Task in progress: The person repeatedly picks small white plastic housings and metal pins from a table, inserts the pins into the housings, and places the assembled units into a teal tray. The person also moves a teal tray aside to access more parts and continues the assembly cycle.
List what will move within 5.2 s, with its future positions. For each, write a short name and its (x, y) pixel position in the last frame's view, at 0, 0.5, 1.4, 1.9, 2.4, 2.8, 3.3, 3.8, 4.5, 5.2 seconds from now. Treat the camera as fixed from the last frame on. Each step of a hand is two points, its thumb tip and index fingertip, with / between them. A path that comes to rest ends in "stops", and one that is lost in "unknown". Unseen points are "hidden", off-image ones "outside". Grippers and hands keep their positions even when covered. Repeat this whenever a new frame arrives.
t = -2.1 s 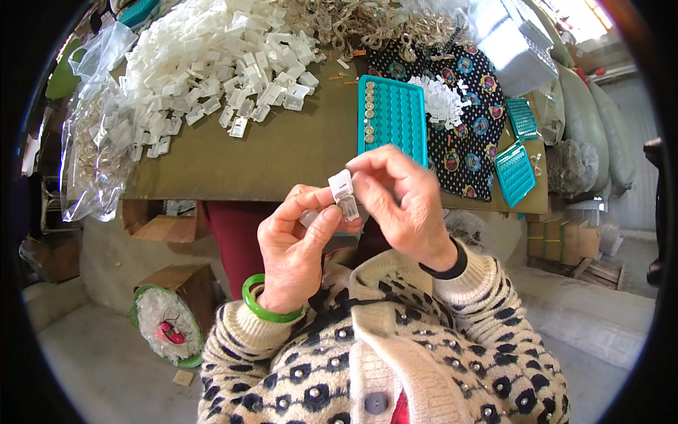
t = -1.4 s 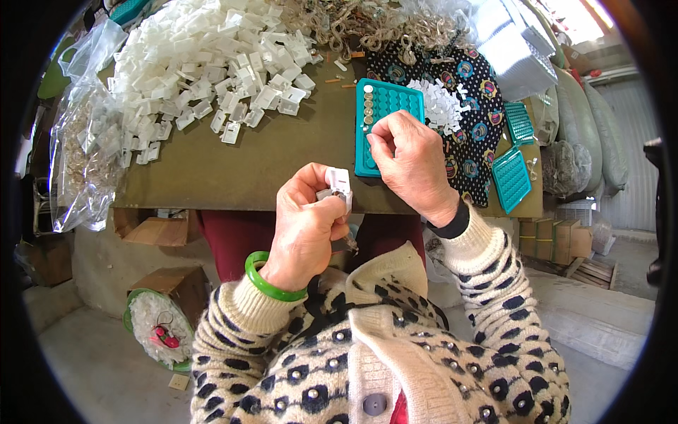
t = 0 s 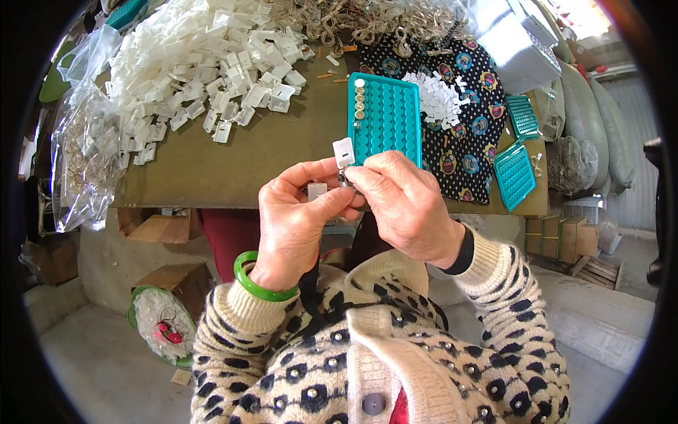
white hinged plastic housing: (344, 162) (342, 172) (338, 158) (349, 171) (349, 178) (347, 186) (350, 191) (345, 197) (345, 209) (350, 196)
small silver button cells: (345, 176) (342, 184) (343, 173) (350, 187) (348, 193) (347, 201) (349, 200) hidden hidden hidden
left hand: (349, 190)/(344, 164) (346, 194)/(340, 176) (326, 180)/(332, 155) (336, 193)/(343, 169) (338, 198)/(341, 174) (338, 207)/(335, 188) (332, 200)/(337, 184) (329, 200)/(328, 187) (326, 210)/(329, 194) (331, 198)/(342, 175)
right hand: (362, 192)/(355, 172) (361, 189)/(362, 184) (359, 171)/(361, 162) (363, 176)/(367, 168) (356, 194)/(366, 188) (352, 190)/(344, 154) (361, 175)/(359, 161) (347, 198)/(345, 184) (365, 219)/(361, 192) (435, 130)/(432, 133)

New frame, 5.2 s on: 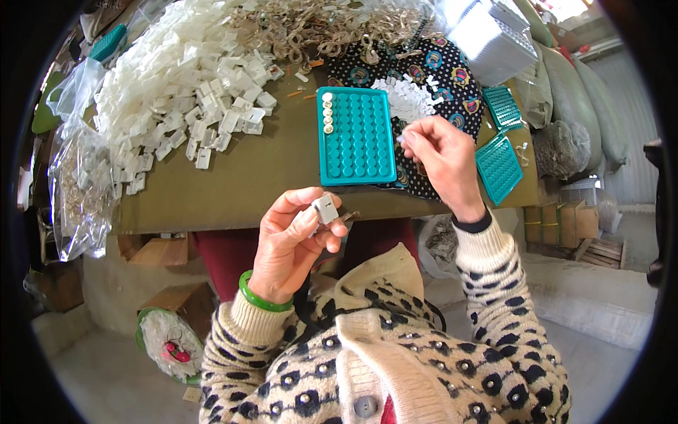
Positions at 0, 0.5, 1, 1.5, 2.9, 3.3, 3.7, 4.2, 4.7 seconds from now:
white hinged plastic housing: (325, 209) (332, 221) (334, 229) (333, 232) (307, 234) (304, 236) (294, 233) (266, 220) (239, 207)
coiled wire bundle with metal pins: hidden hidden hidden hidden hidden (322, 50) (326, 43) (295, 68) (246, 184)
small white plastic tab: (400, 139) (344, 215) (345, 222) (347, 228) hidden hidden hidden hidden hidden
left hand: (307, 212)/(316, 189) (317, 220)/(325, 198) (321, 224)/(327, 206) (311, 226)/(322, 206) (303, 213)/(305, 207) (306, 212)/(308, 202) (296, 210)/(303, 195) (285, 201)/(285, 182) (264, 186)/(252, 163)
right hand: (407, 134)/(405, 137) (350, 214)/(355, 214) (348, 219)/(353, 217) (353, 225)/(357, 223) (348, 103)/(359, 108) (332, 61)/(329, 59) (337, 31)/(338, 35) (304, 65)/(317, 74) (262, 173)/(273, 171)

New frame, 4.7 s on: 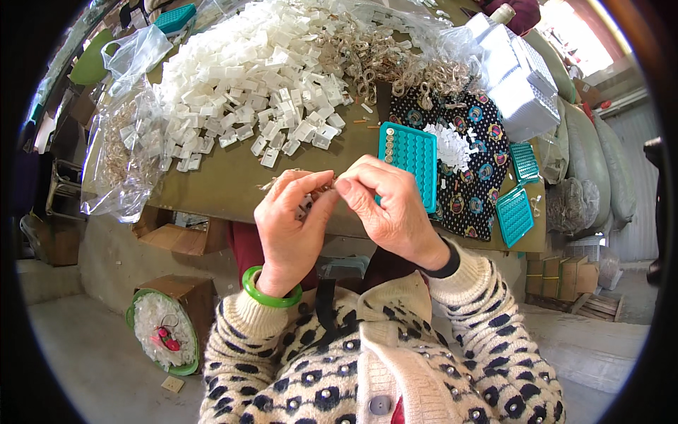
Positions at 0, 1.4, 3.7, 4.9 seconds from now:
white hinged plastic housing: (304, 208) (338, 274) hidden (338, 232)
coiled wire bundle with metal pins: (318, 189) (352, 242) (384, 223) (405, 240)
left hand: (330, 194)/(326, 172) (333, 237)/(351, 240) (353, 219)/(355, 199) (361, 238)/(351, 216)
right hand: (338, 182)/(345, 183) (369, 245)/(366, 242) (387, 226)/(391, 222) (382, 233)/(381, 225)

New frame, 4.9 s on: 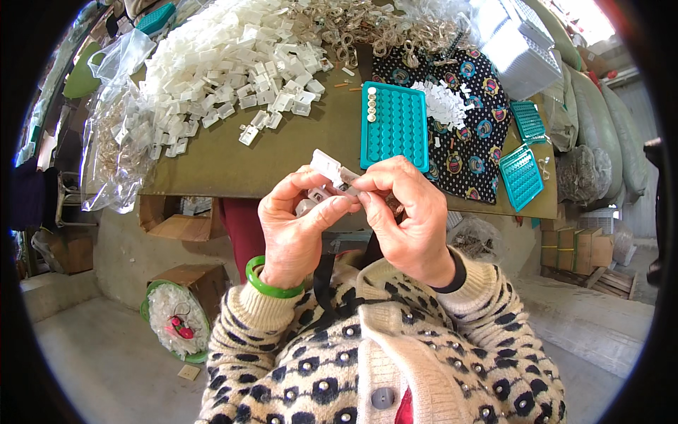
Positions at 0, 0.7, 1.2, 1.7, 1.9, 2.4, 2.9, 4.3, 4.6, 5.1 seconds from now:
white hinged plastic housing: (316, 196) (304, 198) (303, 200) (298, 200) (299, 200) (303, 201) (305, 215) (313, 216) (315, 212) (319, 207)
white hinged plastic housing: (335, 173) (333, 171) (330, 171) (322, 167) (318, 165) (326, 171) (329, 185) (316, 174) (333, 181) (335, 184)
coiled wire bundle with metal pins: (390, 201) (384, 204) (382, 209) (384, 198) (383, 196) (379, 202) (374, 209) hidden hidden hidden
left hand: (341, 201)/(328, 178) (335, 188)/(326, 175) (338, 185)/(323, 174) (327, 179)/(317, 171) (321, 176)/(315, 171) (332, 183)/(317, 174) (335, 187)/(319, 185) (317, 184)/(320, 172) (333, 197)/(328, 183) (333, 203)/(333, 186)
right hand: (365, 195)/(361, 186) (365, 192)/(366, 188) (362, 191)/(365, 189) (362, 188)/(369, 188) (359, 193)/(365, 189) (359, 189)/(361, 184) (352, 182)/(359, 185) (352, 194)/(346, 194) (346, 195)/(346, 187) (346, 189)/(349, 190)

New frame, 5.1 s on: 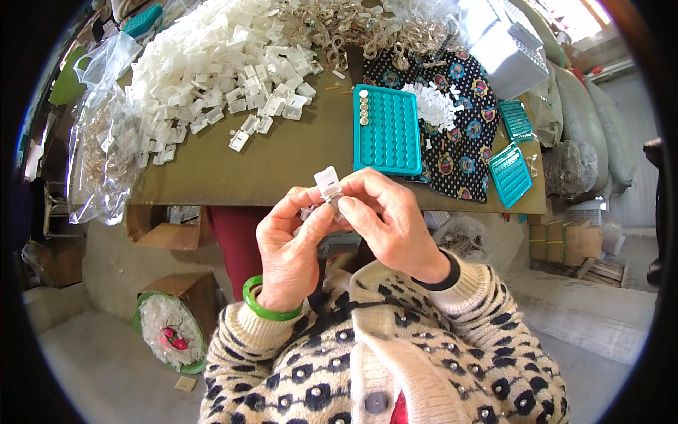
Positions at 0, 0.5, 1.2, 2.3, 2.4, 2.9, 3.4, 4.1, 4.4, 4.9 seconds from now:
white hinged plastic housing: (314, 213) (317, 208) (312, 186) (321, 190) (323, 191) (320, 194) (320, 201) hidden hidden hidden
white hinged plastic housing: (331, 189) (332, 200) (335, 171) (352, 164) (356, 166) (347, 174) (342, 154) (355, 166) (359, 178) (357, 183)
coiled wire bundle with metal pins: hidden hidden hidden hidden hidden (359, 225) (352, 200) (365, 215) (363, 222) (363, 222)
pair of silver button cells: (363, 96) (361, 94) (379, 117) (355, 171) (362, 174) (353, 169) (345, 164) hidden hidden hidden
pair of silver button cells: (363, 110) (363, 110) (363, 110) (363, 110) (363, 110) (363, 110) (363, 118) (357, 177) (357, 188) (355, 194)
left hand: (330, 209)/(328, 191) (338, 213)/(330, 197) (334, 187)/(334, 166) (352, 188)/(345, 166) (355, 190)/(348, 168) (347, 187)/(340, 176) (327, 168)/(338, 151) (344, 187)/(349, 170) (345, 195)/(348, 179) (347, 201)/(345, 187)
right hand: (342, 194)/(344, 194) (364, 92)/(370, 92) (386, 113)/(389, 111) (372, 181)/(367, 167) (372, 178)/(372, 164) (379, 137)/(378, 131) (371, 118)/(373, 113) (366, 179)/(370, 167) (366, 194)/(368, 184) (361, 185)/(354, 154)

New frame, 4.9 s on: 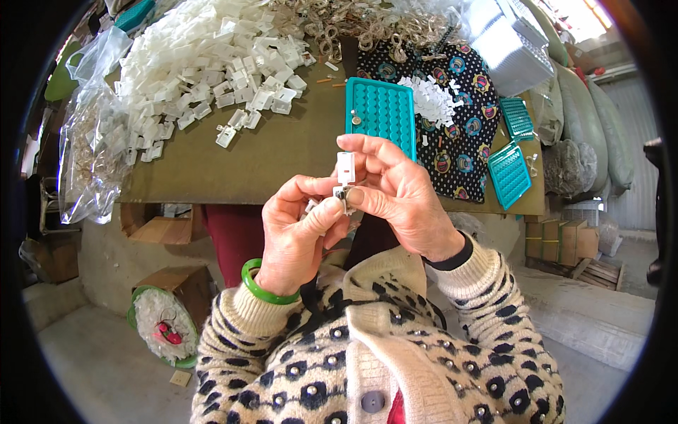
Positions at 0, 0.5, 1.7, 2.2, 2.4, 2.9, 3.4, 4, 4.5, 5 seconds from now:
white hinged plastic housing: hidden hidden hidden (327, 215) (329, 217) (329, 221) (329, 223) (336, 231) hidden hidden
white hinged plastic housing: (346, 182) (352, 193) (347, 209) (348, 202) (354, 201) (356, 208) (359, 211) (366, 220) (295, 227) hidden
coiled wire bundle with metal pins: (353, 224) (357, 240) hidden hidden (372, 222) (351, 230) hidden hidden hidden hidden
small white plastic tab: (425, 140) (425, 140) (425, 140) (424, 137) (426, 134) (374, 209) (373, 210) hidden hidden hidden
left hand: (336, 202)/(334, 187) (333, 202)/(338, 188) (332, 202)/(334, 210) (332, 200)/(339, 187) (335, 201)/(344, 184) (340, 207)/(351, 190) (343, 207)/(354, 193) (354, 212)/(361, 205) (313, 218)/(305, 215) (96, 127)/(96, 113)
right hand: (351, 185)/(344, 151) (364, 178)/(362, 164) (338, 218)/(342, 194) (426, 145)/(428, 138) (429, 136)/(431, 135) (389, 203)/(389, 202) (384, 207)/(387, 207) (384, 215)/(384, 215) (370, 233)/(371, 232) (376, 214)/(379, 212)

